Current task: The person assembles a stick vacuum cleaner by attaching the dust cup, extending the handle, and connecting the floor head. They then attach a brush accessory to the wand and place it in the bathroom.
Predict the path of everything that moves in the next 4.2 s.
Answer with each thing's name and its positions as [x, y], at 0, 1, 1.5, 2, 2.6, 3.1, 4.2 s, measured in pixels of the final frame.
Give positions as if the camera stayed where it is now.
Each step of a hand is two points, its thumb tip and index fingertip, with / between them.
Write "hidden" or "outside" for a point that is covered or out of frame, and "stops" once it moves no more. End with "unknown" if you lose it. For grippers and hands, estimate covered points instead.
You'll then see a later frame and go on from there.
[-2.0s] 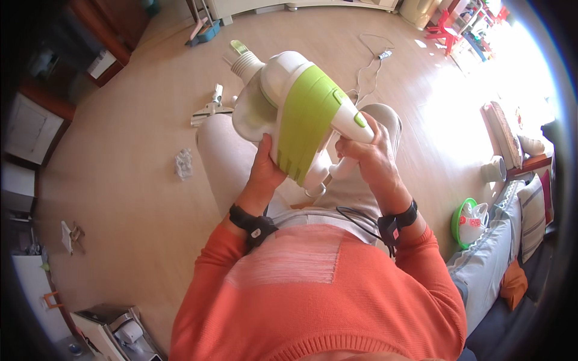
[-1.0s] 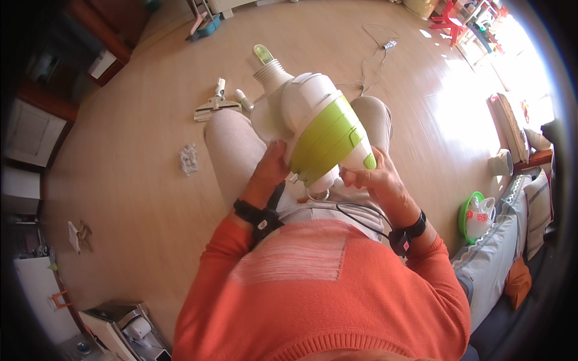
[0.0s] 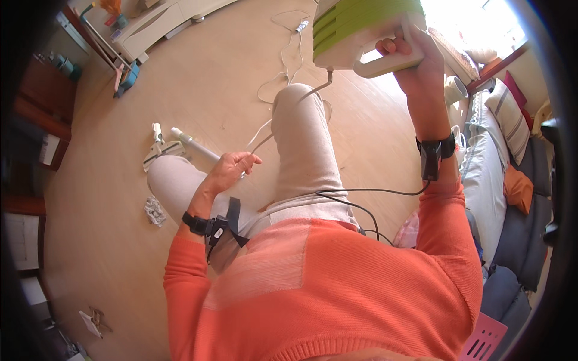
green and white handheld vacuum body: [366, 25] outside [329, 21] [351, 112] [351, 119] [348, 119] [335, 95]
left hand: [255, 156]/[259, 165] [309, 82]/[309, 80] [217, 144]/[213, 136] [202, 184]/[202, 184] [220, 198]/[219, 198] [226, 198]/[225, 199] [233, 184]/[235, 185]
right hand: [414, 29]/[401, 28] [396, 10]/[370, 5] [343, 33]/[346, 41] [357, 119]/[357, 123] [356, 129]/[355, 130] [352, 124]/[352, 125] [302, 96]/[283, 89]

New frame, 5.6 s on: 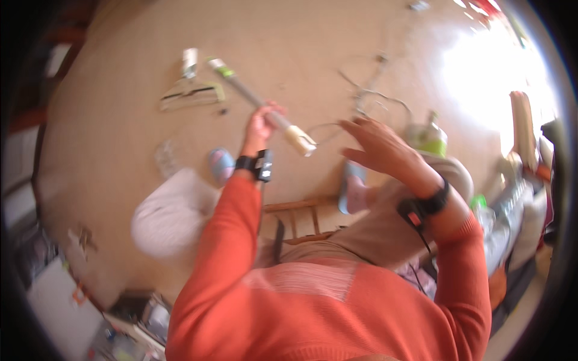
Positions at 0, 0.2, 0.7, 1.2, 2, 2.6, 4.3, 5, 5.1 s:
green and white handheld vacuum body: [431, 140] [431, 140] [431, 140] [431, 140] [431, 140] [428, 142] [410, 75] [293, 133] [294, 133]
silver vacuum extension wand: [262, 106] [273, 95] [292, 75] [255, 71] [224, 51] [204, 71] [109, 113] [109, 128] [109, 127]
left hand: [271, 109]/[269, 103] [291, 106]/[284, 92] [196, 45]/[181, 41] [270, 43]/[265, 50] [185, 24]/[186, 34] [162, 51]/[168, 53] [92, 98]/[98, 101] [77, 134]/[83, 137] [77, 133]/[83, 136]
right hand: [346, 152]/[345, 126] [316, 154]/[323, 124] [340, 154]/[337, 138] [321, 155]/[321, 129] [464, 95]/[459, 94] [425, 155]/[435, 161] [457, 109]/[457, 96] [372, 149]/[374, 124] [371, 148]/[374, 123]

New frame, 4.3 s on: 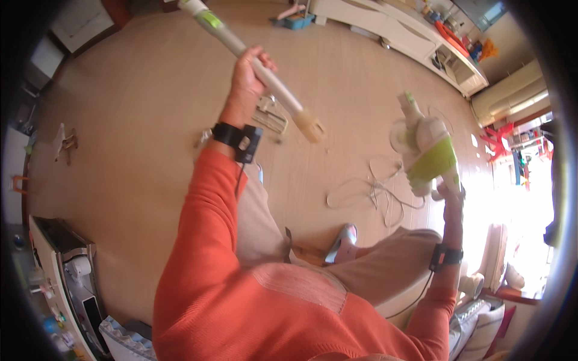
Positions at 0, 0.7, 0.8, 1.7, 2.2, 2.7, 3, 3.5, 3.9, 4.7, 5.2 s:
green and white handheld vacuum body: [426, 152] [367, 156] [367, 157] [354, 171] [351, 241] [369, 253] [350, 242] [347, 276] [346, 286] stops
silver vacuum extension wand: [257, 68] [227, 75] [228, 75] [226, 64] [285, 72] [297, 141] [240, 144] [241, 166] [242, 174] [246, 191] [261, 206]
left hand: [260, 48]/[258, 54] [209, 52]/[209, 59] [210, 52]/[210, 59] [204, 39]/[207, 43] [269, 11]/[268, 16] [255, 30]/[255, 41] [195, 73]/[201, 82] [205, 102]/[221, 110] [201, 111]/[219, 119] [201, 120]/[225, 126] [223, 132]/[239, 152]
right hand: [442, 190]/[444, 184] [391, 194]/[396, 181] [390, 194]/[396, 181] [379, 215]/[381, 203] [357, 288]/[361, 276] [377, 291]/[386, 268] [364, 281]/[369, 260] [404, 295]/[399, 264] [323, 261]/[294, 227] [316, 266]/[293, 230] [320, 259]/[300, 227]

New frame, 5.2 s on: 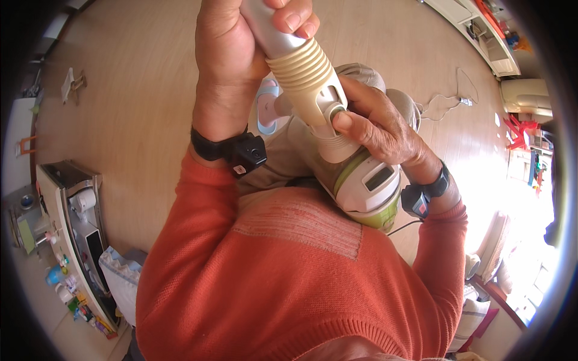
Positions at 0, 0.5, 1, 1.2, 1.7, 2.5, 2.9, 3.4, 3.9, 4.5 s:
green and white handheld vacuum body: [363, 185] [370, 180] [373, 172] [371, 170] [367, 172] [366, 177] [369, 174] [431, 171] [527, 170] [446, 223]
silver vacuum extension wand: [275, 34] [290, 37] [313, 49] [310, 50] [295, 35] [303, 29] [283, 22] outside hidden [446, 123]
right hand: [338, 122]/[316, 99] [344, 126]/[329, 56] [354, 123]/[335, 60] [397, 108]/[327, 75] [399, 206]/[380, 114] [371, 217]/[384, 151] [367, 225]/[389, 173] [419, 210]/[434, 188] [519, 194]/[529, 186] [434, 244]/[439, 239]

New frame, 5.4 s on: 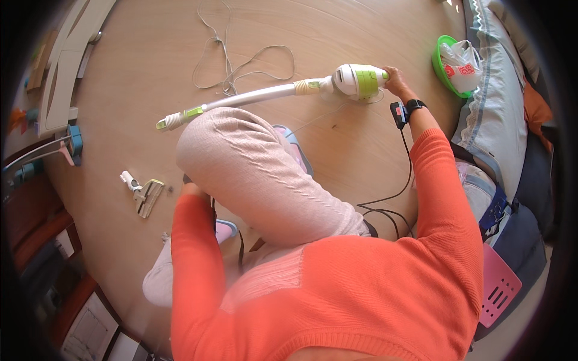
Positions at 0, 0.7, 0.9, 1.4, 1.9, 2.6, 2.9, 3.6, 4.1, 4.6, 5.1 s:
silver vacuum extension wand: [248, 97] [202, 102] [225, 90] [234, 88] [227, 103] [215, 116] [219, 123] [229, 131] [230, 128] [235, 130] [232, 133]
white and green vacuum floor head: [147, 196] [147, 196] [147, 196] [147, 196] [147, 196] [160, 195] [152, 197] [181, 221] [180, 222] [179, 222] [172, 219]
left hand: [210, 140]/[216, 136] [200, 107]/[205, 101] [208, 97]/[210, 90] [237, 99]/[234, 82] [141, 181]/[139, 183] [146, 185]/[144, 192] [139, 197]/[141, 199] [179, 221]/[179, 234] [189, 225]/[194, 219] [184, 210]/[189, 206] [179, 208]/[184, 207]
right hand: [383, 81]/[379, 74] [294, 14]/[289, 5] [183, 97]/[177, 66] [207, 105]/[211, 94] [224, 111]/[217, 101] [223, 129]/[216, 115] [226, 128]/[214, 118] [228, 138]/[220, 127] [230, 134]/[221, 126] [233, 136]/[225, 126] [232, 139]/[223, 130]

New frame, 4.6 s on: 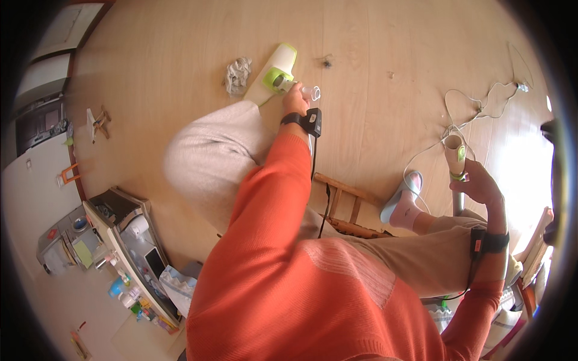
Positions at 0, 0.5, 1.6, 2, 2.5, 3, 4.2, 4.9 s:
silver vacuum extension wand: [458, 188] [457, 187] [459, 206] [464, 210] [462, 182] [461, 176] [459, 177] [462, 195]
white and green vacuum floor head: [274, 77] [277, 68] outside [432, 58] [417, 58] [423, 65] [415, 44] [416, 57]
left hand: [296, 81]/[298, 85] [299, 76]/[297, 79] outside/[405, 10] [453, 59]/[449, 56] [451, 66]/[435, 67] [465, 87]/[451, 82] [467, 97]/[444, 73] [469, 109]/[446, 81]
right hand: [454, 187]/[456, 173] [454, 188]/[455, 173] [449, 192]/[452, 176] [452, 189]/[458, 175] [450, 170]/[459, 157] [449, 161]/[458, 153] [443, 163]/[453, 153] [457, 151]/[450, 147]

